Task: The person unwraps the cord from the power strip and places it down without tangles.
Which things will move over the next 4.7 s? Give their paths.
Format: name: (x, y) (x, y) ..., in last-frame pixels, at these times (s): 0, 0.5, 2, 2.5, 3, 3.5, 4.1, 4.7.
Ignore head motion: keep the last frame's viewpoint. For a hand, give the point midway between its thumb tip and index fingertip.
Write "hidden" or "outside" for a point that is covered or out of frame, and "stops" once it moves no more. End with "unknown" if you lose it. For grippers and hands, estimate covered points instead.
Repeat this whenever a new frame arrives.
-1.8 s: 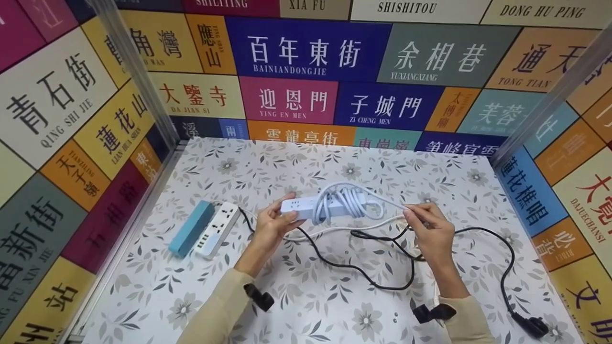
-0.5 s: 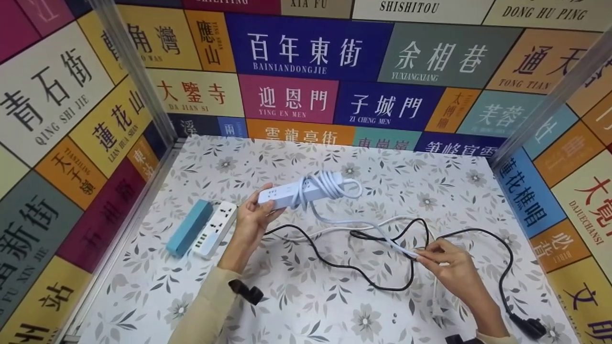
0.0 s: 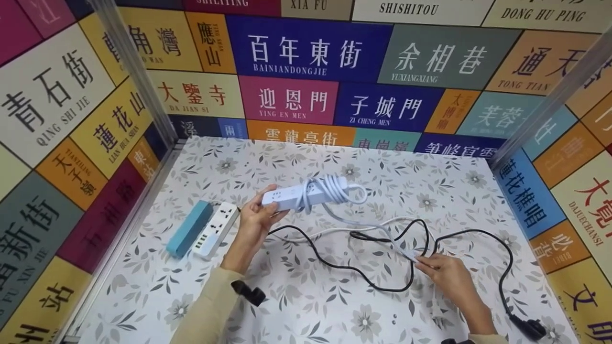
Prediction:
pale blue power strip with cord: (304, 194) (306, 196) (313, 204) (315, 206) (308, 201) (294, 187) (299, 191) (299, 192)
left hand: (283, 190) (286, 192) (291, 196) (293, 199) (289, 194) (273, 185) (278, 187) (278, 188)
right hand: (421, 257) (416, 262) (379, 240) (397, 213) (418, 214) (437, 239) (449, 240) (420, 252)

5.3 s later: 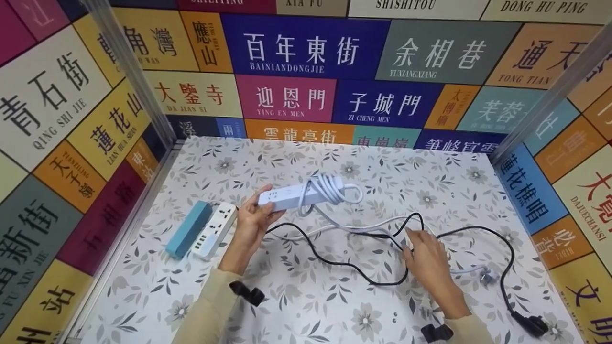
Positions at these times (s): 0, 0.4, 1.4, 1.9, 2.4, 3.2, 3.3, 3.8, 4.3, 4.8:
pale blue power strip with cord: (301, 194) (301, 195) (304, 199) (304, 199) (299, 191) (280, 182) (280, 182) (287, 186) stops
left hand: (279, 190) (280, 189) (282, 194) (283, 194) (279, 188) (258, 180) (259, 181) (266, 184) stops
right hand: (408, 232) (362, 229) (371, 208) (392, 200) (393, 216) (382, 250) (380, 252) (375, 251) (366, 243) (352, 234)

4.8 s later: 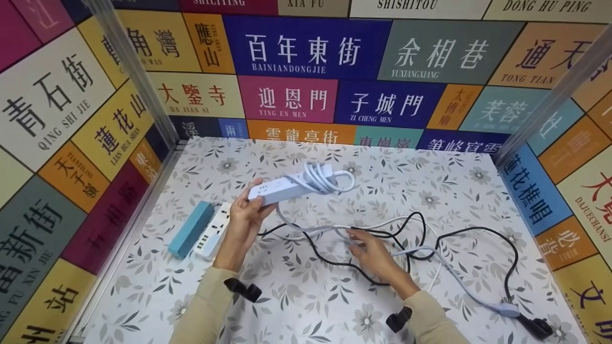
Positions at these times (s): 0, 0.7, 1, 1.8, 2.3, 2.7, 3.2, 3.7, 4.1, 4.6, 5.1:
pale blue power strip with cord: (291, 185) (288, 186) (285, 185) (292, 193) (295, 194) (295, 196) (289, 193) (280, 185) (272, 183) stops
left hand: (269, 183) (266, 185) (264, 184) (270, 189) (272, 190) (272, 191) (266, 189) (257, 185) (248, 183) stops
right hand: (353, 234) (344, 235) (350, 228) (387, 187) (406, 179) (426, 173) (426, 215) (402, 257) (386, 256) (382, 243) (376, 237)

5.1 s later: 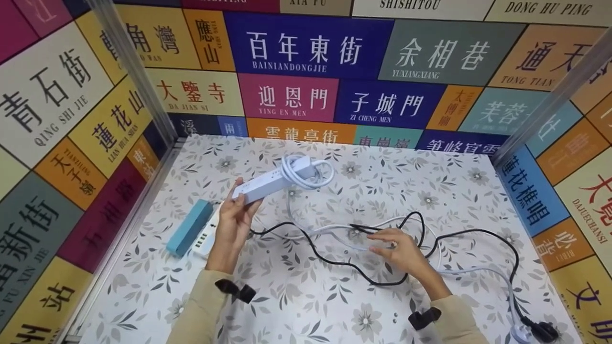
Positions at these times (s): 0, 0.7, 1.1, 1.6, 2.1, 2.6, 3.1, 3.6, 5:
pale blue power strip with cord: (273, 181) (276, 181) (278, 181) (279, 182) (276, 182) (274, 185) (281, 190) (284, 193) (289, 191)
left hand: (250, 181) (254, 181) (255, 180) (255, 182) (254, 182) (250, 185) (256, 185) (261, 188) (264, 188)
right hand: (375, 237) (359, 234) (343, 232) (335, 230) (331, 235) (345, 210) (361, 190) (376, 178) (411, 182)

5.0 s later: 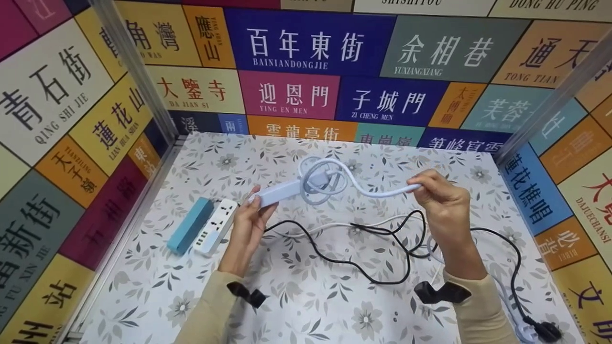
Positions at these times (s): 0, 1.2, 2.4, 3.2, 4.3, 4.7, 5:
pale blue power strip with cord: (290, 189) (270, 167) (267, 167) (271, 168) (272, 173) (278, 176) (279, 177)
left hand: (265, 186) (244, 175) (241, 173) (244, 174) (247, 178) (250, 177) (254, 178)
right hand: (412, 180) (370, 257) (374, 258) (346, 227) (332, 214) (347, 198) (358, 187)

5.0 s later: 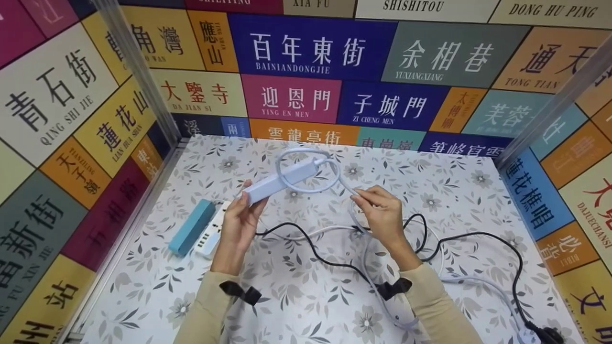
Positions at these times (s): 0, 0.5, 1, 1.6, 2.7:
pale blue power strip with cord: (281, 180) (276, 183) (252, 189) (232, 213) (239, 229)
left hand: (256, 181) (253, 186) (231, 195) (220, 219) (232, 241)
right hand: (359, 191) (380, 188) (395, 207) (398, 225) (396, 232)

